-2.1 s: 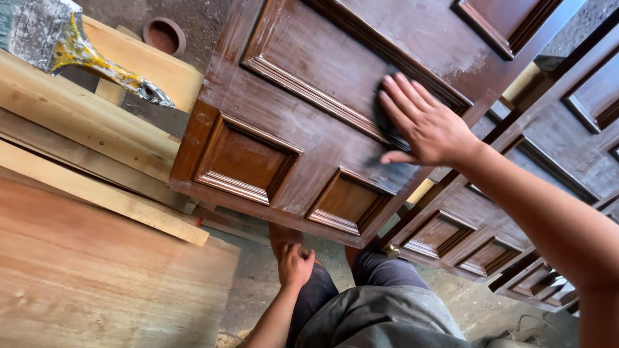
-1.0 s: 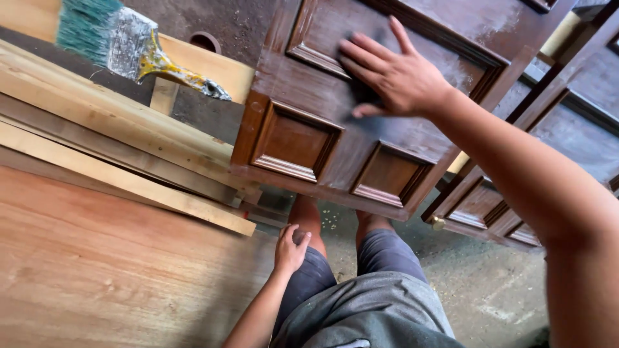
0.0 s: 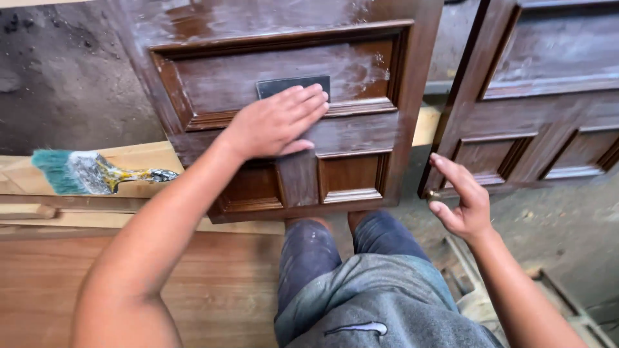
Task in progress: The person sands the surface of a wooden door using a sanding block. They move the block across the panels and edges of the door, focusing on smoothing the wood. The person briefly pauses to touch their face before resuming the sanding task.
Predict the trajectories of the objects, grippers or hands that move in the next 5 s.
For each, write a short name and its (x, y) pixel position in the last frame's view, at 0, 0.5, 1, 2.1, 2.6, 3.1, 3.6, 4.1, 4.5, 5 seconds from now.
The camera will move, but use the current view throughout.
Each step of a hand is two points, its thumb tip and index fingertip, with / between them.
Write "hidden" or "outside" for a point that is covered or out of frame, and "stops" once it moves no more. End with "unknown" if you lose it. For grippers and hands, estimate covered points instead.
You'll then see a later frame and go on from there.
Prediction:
dark gray sanding block: (293, 93) (304, 90) (312, 87) (371, 78) (355, 72) (339, 64) (320, 56) (344, 55) (347, 51) (348, 67)
left hand: (316, 144)/(327, 106) (298, 149)/(320, 99) (300, 162)/(334, 100) (350, 159)/(383, 96) (368, 137)/(385, 76) (366, 150)/(385, 75) (343, 144)/(359, 69) (368, 143)/(386, 61) (370, 144)/(390, 62) (364, 156)/(382, 72)
right hand: (426, 207)/(436, 162) (400, 237)/(408, 215) (349, 232)/(356, 222) (327, 228)/(334, 217) stops

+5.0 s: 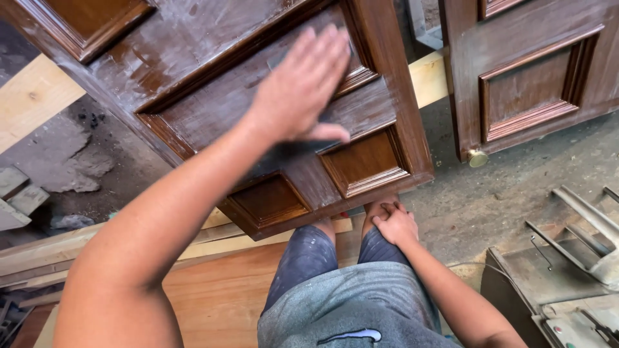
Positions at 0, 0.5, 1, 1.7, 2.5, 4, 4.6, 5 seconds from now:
dark gray sanding block: (302, 56) (304, 68) (282, 62) (282, 59) (277, 54) (300, 54) (315, 30) (321, 17)
left hand: (353, 141)/(345, 44) (333, 149)/(331, 64) (326, 146)/(316, 59) (312, 143)/(305, 64) (315, 141)/(300, 61) (332, 138)/(326, 55) (346, 95)/(336, 34) (308, 57)/(337, 22)

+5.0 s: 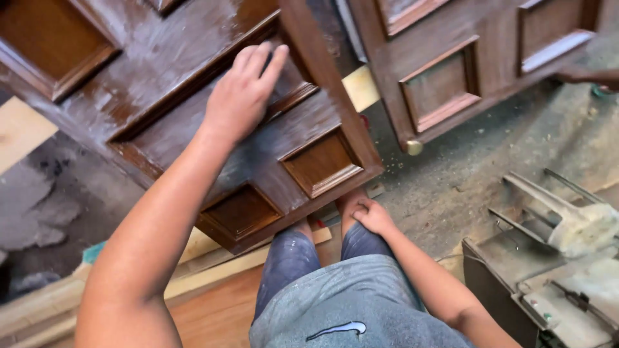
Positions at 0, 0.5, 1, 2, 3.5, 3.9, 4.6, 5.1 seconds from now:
dark gray sanding block: (268, 50) (269, 222) (286, 221) (198, 231) (184, 245) (203, 263) (216, 239) (202, 231)
left hand: (262, 83)/(281, 53) (261, 205)/(259, 198) (299, 228)/(283, 231) (217, 237)/(201, 237) (193, 247)/(174, 241) (207, 274)/(194, 274) (264, 246)/(216, 228) (258, 245)/(207, 219)
right hand: (354, 215)/(357, 204) (388, 221)/(390, 204) (443, 237)/(447, 214) (447, 236)/(454, 211) (414, 222)/(420, 198) (422, 207)/(425, 186) (393, 230)/(395, 217) (392, 228)/(395, 221)

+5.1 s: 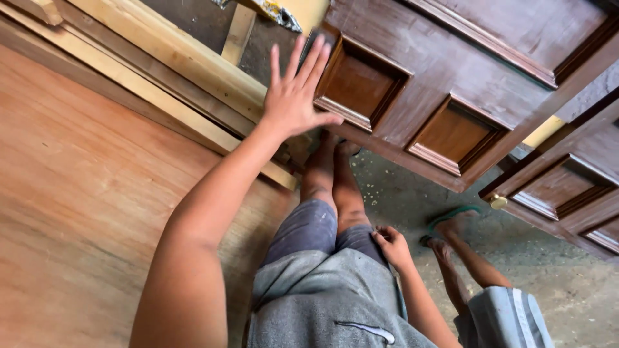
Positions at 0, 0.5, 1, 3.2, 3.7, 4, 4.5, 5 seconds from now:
dark gray sanding block: (317, 50) (330, 17) (310, 60) hidden hidden hidden outside (413, 202)
left hand: (344, 123)/(325, 48) (355, 106)/(338, 23) (339, 132)/(323, 60) (401, 2)/outside unknown
right hand: (374, 231)/(375, 228) (375, 225)/(375, 223) (373, 220)/(373, 218) (372, 217)/(370, 217) (368, 214)/(366, 213) (367, 211)/(367, 210) (379, 208)/(380, 205) (419, 215)/(428, 195)

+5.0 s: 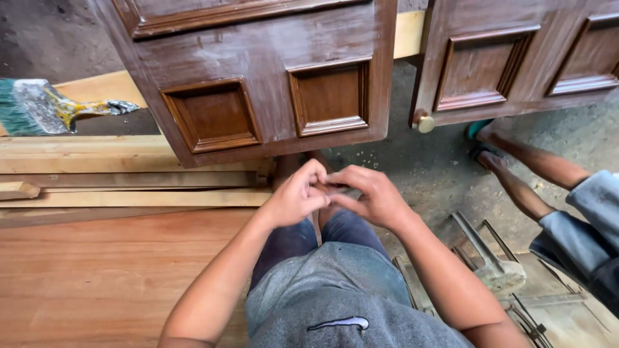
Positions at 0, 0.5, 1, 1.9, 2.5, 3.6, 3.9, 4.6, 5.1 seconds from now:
dark gray sanding block: (329, 187) (392, 90) (393, 43) (387, 93) (388, 76) hidden hidden (387, 21) (407, 90)
left hand: (326, 203)/(325, 182) (305, 228)/(294, 200) (306, 220)/(293, 194) (310, 214)/(297, 189) (309, 212)/(298, 188) (310, 216)/(299, 194) (310, 214)/(300, 195) (306, 212)/(299, 197) (297, 195)/(291, 169)
right hand: (333, 199)/(330, 176) (396, 121)/(388, 97) (391, 87)/(382, 45) (385, 117)/(378, 84) (392, 110)/(381, 69) (377, 19)/outside outside (382, 56)/(378, 1) (403, 118)/(402, 78)

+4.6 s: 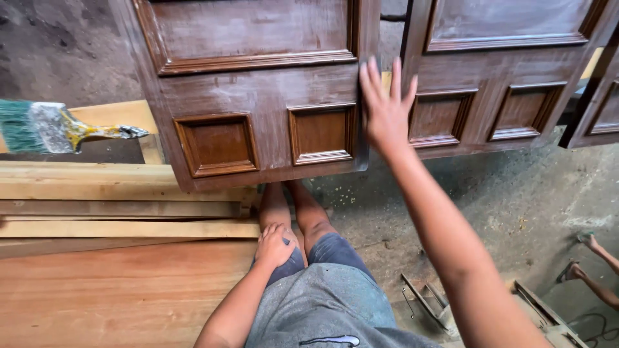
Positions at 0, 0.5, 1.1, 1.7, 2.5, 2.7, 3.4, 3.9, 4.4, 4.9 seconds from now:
dark gray sanding block: (369, 79) (386, 131) (340, 160) (384, 153) outside outside outside outside outside outside
left hand: (293, 241)/(286, 227) (289, 222)/(284, 198) (273, 238)/(267, 213) (250, 206)/(244, 174) (353, 195)/(349, 184) (347, 195)/(341, 188) (327, 194)/(323, 188) (325, 196)/(321, 190) (326, 191)/(324, 189) (326, 189)/(325, 189)
right hand: (365, 105)/(363, 65) (383, 154)/(382, 121) (337, 182)/(336, 151) (386, 173)/(384, 144) (305, 3)/outside (236, 20)/outside (182, 13)/outside (207, 9)/outside (219, 16)/outside (223, 16)/outside

